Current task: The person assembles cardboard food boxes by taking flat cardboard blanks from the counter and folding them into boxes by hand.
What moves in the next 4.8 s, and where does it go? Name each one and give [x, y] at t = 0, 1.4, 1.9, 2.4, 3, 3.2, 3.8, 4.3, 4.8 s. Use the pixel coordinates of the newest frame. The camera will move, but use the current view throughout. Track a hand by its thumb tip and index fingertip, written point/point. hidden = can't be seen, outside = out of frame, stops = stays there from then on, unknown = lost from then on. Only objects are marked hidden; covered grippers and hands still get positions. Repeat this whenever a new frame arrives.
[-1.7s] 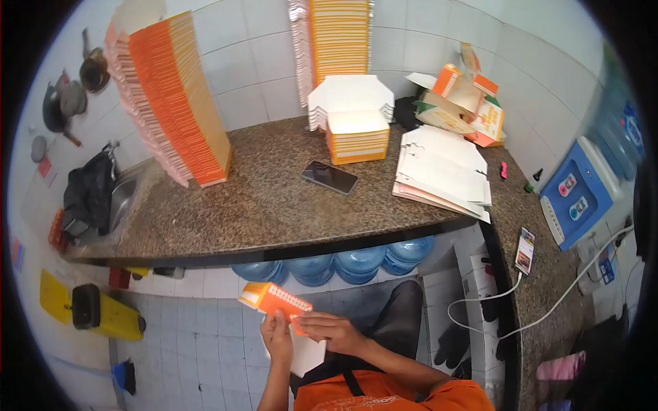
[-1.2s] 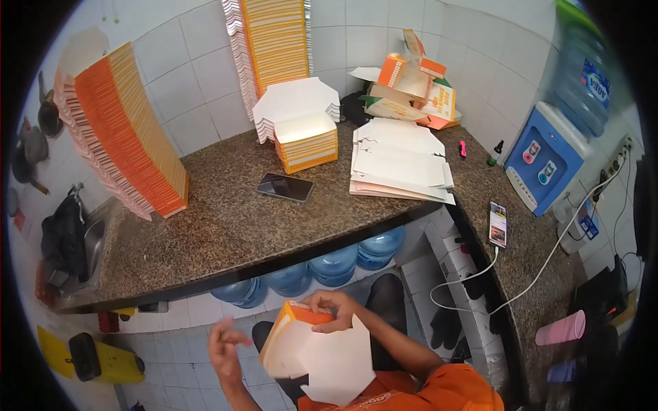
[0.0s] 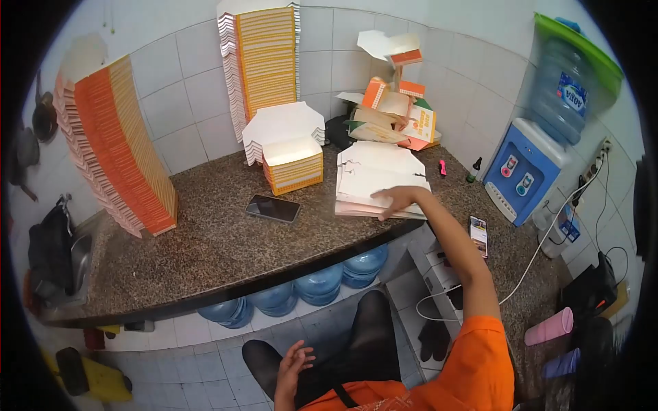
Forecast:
orange and white cardboard food box: [381, 175] [288, 331] [245, 339] [245, 329] [298, 351] [291, 351] [306, 348] [308, 372] [298, 363]
left hand: [302, 352]/[302, 341] [268, 348]/[262, 342] [269, 337]/[272, 332] [274, 337]/[282, 335] [276, 347]/[275, 337] [270, 339]/[268, 329] [299, 366]/[299, 366] [305, 372]/[312, 372] [291, 366]/[294, 359]
right hand: [383, 220]/[372, 196] [308, 373]/[283, 349] [286, 347]/[279, 325] [288, 342]/[283, 324] [292, 351]/[286, 339] [291, 373]/[283, 345] [303, 333]/[292, 318] [319, 375]/[310, 369] [300, 362]/[294, 356]

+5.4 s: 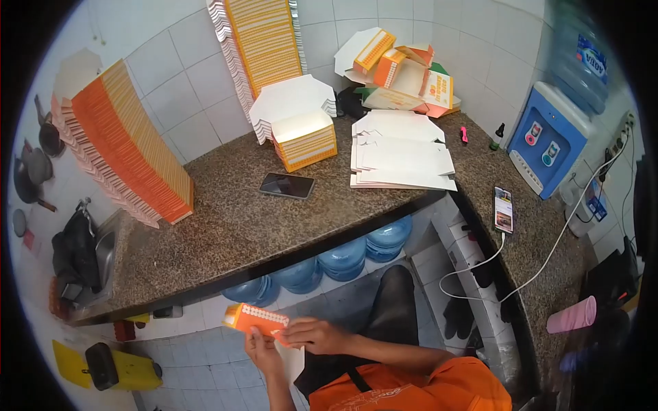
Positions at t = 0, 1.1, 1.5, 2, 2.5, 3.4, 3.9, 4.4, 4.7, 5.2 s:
orange and white cardboard food box: [263, 327] [307, 324] [393, 73] [408, 35] stops
orange and white cardboard food box: [402, 147] [402, 147] [402, 147] [390, 144] [388, 147] [347, 138] [302, 295] [269, 344] [269, 327] [240, 344]
left hand: [250, 326]/[263, 320] [307, 354]/[299, 327] [307, 329]/[313, 307] [321, 337]/[321, 326] [320, 335]/[321, 326] [296, 327]/[305, 314] [285, 330]/[278, 328] [269, 340]/[265, 334] [274, 331]/[276, 325] [280, 335]/[287, 326]
right hand: [292, 347]/[284, 338] [329, 325]/[327, 309] [430, 107]/[426, 106] [408, 189]/[394, 167] [409, 166]/[408, 159] [389, 185]/[395, 188] [341, 300]/[343, 287] [303, 357]/[289, 338] [297, 331]/[280, 319] [288, 337]/[276, 313]

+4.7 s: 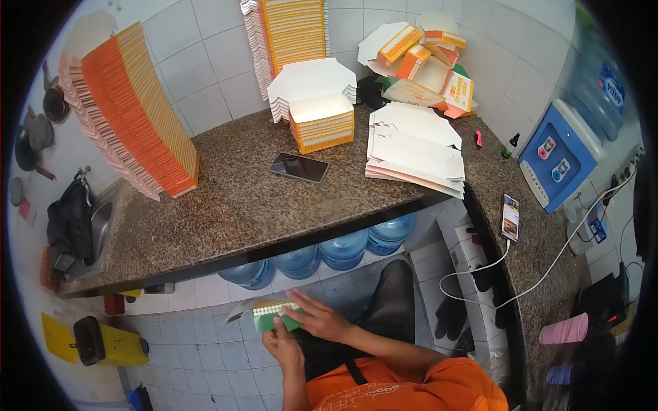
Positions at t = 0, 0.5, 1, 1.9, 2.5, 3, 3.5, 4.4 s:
orange and white cardboard food box: [269, 313] [243, 329] [314, 334] [296, 308] [325, 347] [293, 314] [274, 308] [322, 310]
left hand: [276, 318]/[278, 311] [284, 323]/[291, 314] [301, 334]/[293, 319] [284, 335]/[284, 330] [320, 350]/[329, 348] [288, 324]/[290, 315] [285, 311]/[298, 318] [308, 338]/[299, 307]
right hand: [300, 319]/[284, 306] [292, 325]/[282, 300] [313, 332]/[306, 322] [342, 289]/[340, 275] [338, 350]/[322, 338] [321, 345]/[318, 337] [307, 323]/[302, 314] [344, 303]/[342, 295]

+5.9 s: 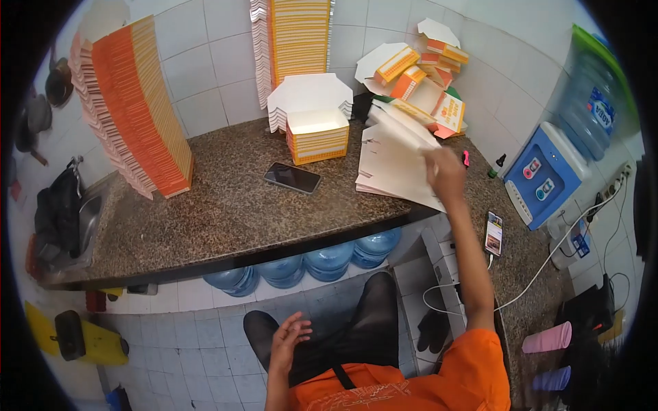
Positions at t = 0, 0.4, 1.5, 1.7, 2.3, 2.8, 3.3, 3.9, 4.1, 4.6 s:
orange and white cardboard food box: [405, 132] [324, 285] [253, 320] [230, 325] [237, 321] [239, 309] [292, 339] [283, 335] [274, 333] [300, 320]
left hand: [296, 323]/[300, 314] [280, 314]/[275, 302] [249, 349]/[231, 349] [250, 345]/[247, 339] [257, 322]/[259, 316] [271, 316]/[276, 311] [282, 337]/[279, 323] [271, 323]/[265, 308] [258, 327]/[253, 310] [286, 342]/[286, 335]
right hand: [429, 158]/[425, 154] [341, 298]/[350, 282] [277, 331]/[276, 319] [280, 378]/[254, 350] [270, 321]/[258, 306] [279, 319]/[268, 304] [300, 337]/[288, 325] [284, 339]/[277, 323] [291, 349]/[285, 319] [317, 299]/[318, 279]

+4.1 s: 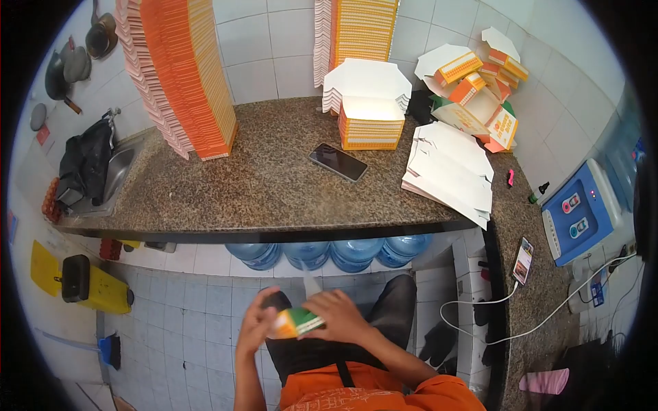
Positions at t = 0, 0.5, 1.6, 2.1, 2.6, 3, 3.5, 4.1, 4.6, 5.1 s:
orange and white cardboard food box: [295, 322] [319, 311] [281, 297] [284, 295] [308, 339] [305, 303] [425, 63] stops
orange and white cardboard food box: [449, 170] [449, 170] [449, 170] [449, 170] [449, 170] [449, 170] [449, 170] [451, 164] [454, 151] [326, 270]
left hand: [275, 309]/[273, 290] [299, 328]/[301, 321] [276, 308]/[283, 303] [297, 301]/[306, 302] [263, 336]/[286, 322] [260, 310]/[288, 292] [306, 309]/[309, 298] [314, 312]/[318, 304] [314, 316]/[319, 310] [284, 297]/[289, 293]
right hand: [303, 337]/[304, 305] [340, 291]/[346, 271] [301, 340]/[297, 329] [307, 309]/[312, 301] [314, 314]/[312, 300] [339, 301]/[334, 293] [439, 131]/[441, 115] [453, 203]/[449, 192] [480, 160]/[480, 155] [335, 326]/[336, 316]

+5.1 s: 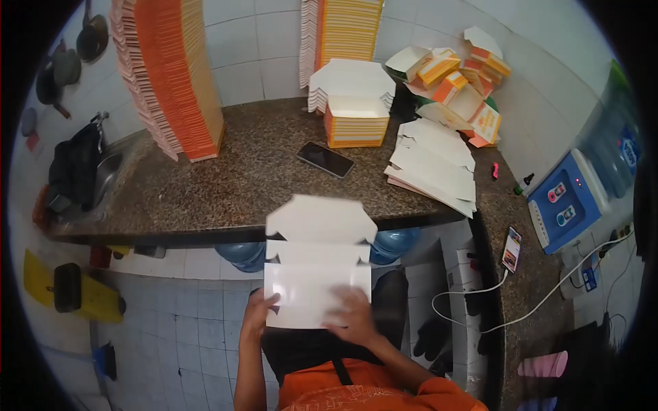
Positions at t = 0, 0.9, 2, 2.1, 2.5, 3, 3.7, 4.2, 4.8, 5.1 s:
orange and white cardboard food box: [318, 265] [244, 296] [302, 321] [302, 316] [299, 317] [291, 298] [310, 341] [306, 348] [268, 307] [287, 297]
left hand: [277, 294]/[281, 290] [266, 295]/[267, 290] [288, 311]/[286, 298] [286, 308]/[285, 294] [286, 301]/[286, 286] [275, 321]/[276, 314] [310, 336]/[317, 334] [309, 336]/[315, 335] [267, 294]/[280, 301] [289, 304]/[303, 304]
right hand: [329, 320]/[330, 309] [296, 312]/[289, 294] [305, 320]/[296, 310] [304, 318]/[296, 305] [295, 323]/[293, 303] [328, 290]/[327, 283] [319, 332]/[310, 327] [297, 322]/[291, 321] [299, 316]/[294, 305] [300, 305]/[309, 297]

